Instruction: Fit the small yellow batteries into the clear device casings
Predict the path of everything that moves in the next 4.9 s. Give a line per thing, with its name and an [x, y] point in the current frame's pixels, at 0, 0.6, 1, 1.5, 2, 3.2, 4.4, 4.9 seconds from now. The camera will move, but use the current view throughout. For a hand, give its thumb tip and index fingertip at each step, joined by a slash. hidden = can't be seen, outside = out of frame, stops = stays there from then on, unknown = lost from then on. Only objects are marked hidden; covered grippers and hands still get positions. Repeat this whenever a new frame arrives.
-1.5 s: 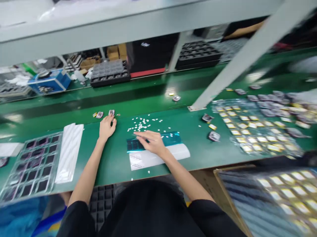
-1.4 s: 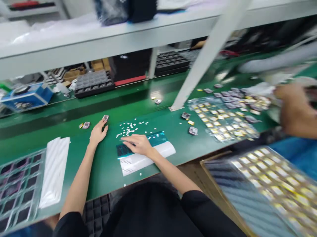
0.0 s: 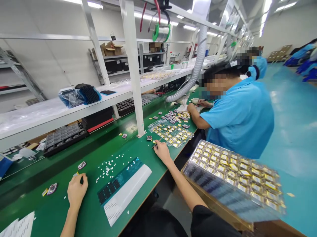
purple-rimmed device casing with yellow battery: [155, 145] [150, 149] [100, 177] [98, 178] [96, 176] [150, 145] [153, 146] [153, 146]
purple-rimmed device casing with yellow battery: [124, 136] [124, 136] [124, 136] [124, 136] [124, 136] [124, 136] [116, 152] [141, 160]
metal tweezers: hidden [149, 145] [94, 172] [102, 170] [104, 169] hidden hidden [141, 155]
left hand: [83, 174]/[85, 175] [90, 177]/[93, 177] [103, 179]/[105, 184] [94, 176]/[97, 175] [90, 176]/[94, 174] [86, 177]/[90, 178] [120, 193]/[120, 180] [108, 191]/[106, 185]
right hand: [151, 144]/[153, 140] [145, 147]/[143, 143] [91, 177]/[86, 173] [99, 176]/[95, 175] [101, 173]/[96, 174] [147, 142]/[150, 145] [110, 156]/[116, 155] [135, 163]/[141, 165]

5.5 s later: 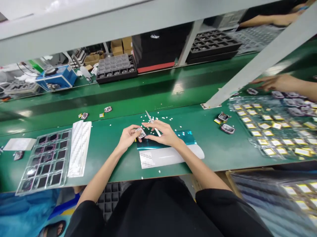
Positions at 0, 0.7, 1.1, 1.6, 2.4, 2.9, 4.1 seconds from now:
right hand: [145, 138]/[143, 127] [146, 132]/[142, 131] [146, 134]/[141, 130] [149, 131]/[144, 128] [150, 130]/[142, 130] [148, 131]/[141, 129] [149, 132]/[142, 132]

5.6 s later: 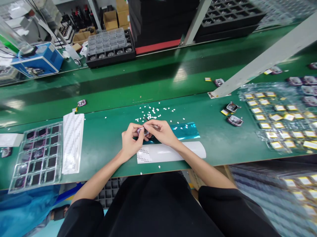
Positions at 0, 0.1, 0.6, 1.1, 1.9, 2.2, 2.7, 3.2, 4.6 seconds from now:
purple-rimmed device casing with yellow battery: [145, 132] [143, 131] [140, 132] [142, 133] [142, 132] [141, 131] [142, 135] [144, 132] [144, 155]
metal tweezers: [155, 126] [152, 123] [152, 122] [152, 121] [152, 123] [151, 123] [152, 125] [152, 124] [166, 152]
left hand: [144, 129]/[142, 129] [142, 128]/[140, 129] [141, 127]/[141, 129] [145, 127]/[140, 130] [142, 128]/[142, 129] [143, 127]/[141, 130] [143, 131]/[141, 133] [145, 131]/[144, 125] [145, 154]/[146, 154]
right hand: [144, 126]/[142, 128] [145, 127]/[142, 125] [146, 129]/[141, 129] [147, 127]/[141, 128] [149, 129]/[143, 130] [148, 128]/[140, 128] [144, 127]/[142, 132] [145, 126]/[141, 128] [158, 152]/[155, 159]

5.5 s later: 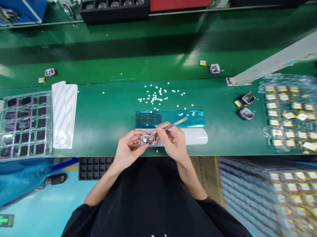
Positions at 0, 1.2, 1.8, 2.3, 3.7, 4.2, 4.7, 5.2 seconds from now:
purple-rimmed device casing with yellow battery: [147, 140] [148, 141] [149, 141] [150, 143] [162, 126] [141, 97] [140, 99] [136, 98]
metal tweezers: [169, 127] [168, 128] [167, 127] [168, 128] [188, 102] [182, 112] [167, 118] [159, 121]
left hand: [150, 145]/[148, 136] [151, 146]/[148, 137] [149, 143]/[148, 137] [151, 143]/[149, 139] [157, 117]/[161, 117] [143, 98]/[144, 101] [142, 99]/[139, 101] [141, 98]/[133, 101]
right hand: [157, 128]/[153, 135] [156, 129]/[152, 135] [157, 128]/[153, 135] [156, 130]/[153, 137] [176, 94]/[168, 91] [167, 102]/[165, 94] [159, 112]/[151, 107] [152, 113]/[145, 111]

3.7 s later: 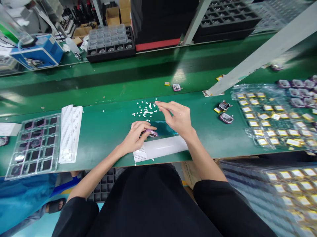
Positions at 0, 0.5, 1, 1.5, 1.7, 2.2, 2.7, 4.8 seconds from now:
purple-rimmed device casing with yellow battery: [151, 133] [133, 111] [132, 113] [129, 113] [130, 114] [132, 115] [131, 113] [112, 94]
metal tweezers: [169, 113] [162, 120] [153, 126] [149, 129] [148, 130] [149, 131] [149, 127] hidden
left hand: [148, 127]/[151, 127] [134, 112]/[136, 114] [134, 113]/[132, 115] [133, 113]/[127, 116] [133, 113]/[128, 116] [135, 114]/[130, 117] [135, 114]/[131, 109] [133, 109]/[127, 111]
right hand: [159, 108]/[152, 105] [152, 114]/[146, 108] [147, 122]/[139, 119] [142, 123]/[137, 122] [142, 124]/[134, 124] [142, 125]/[135, 125] [142, 124]/[133, 121] unknown

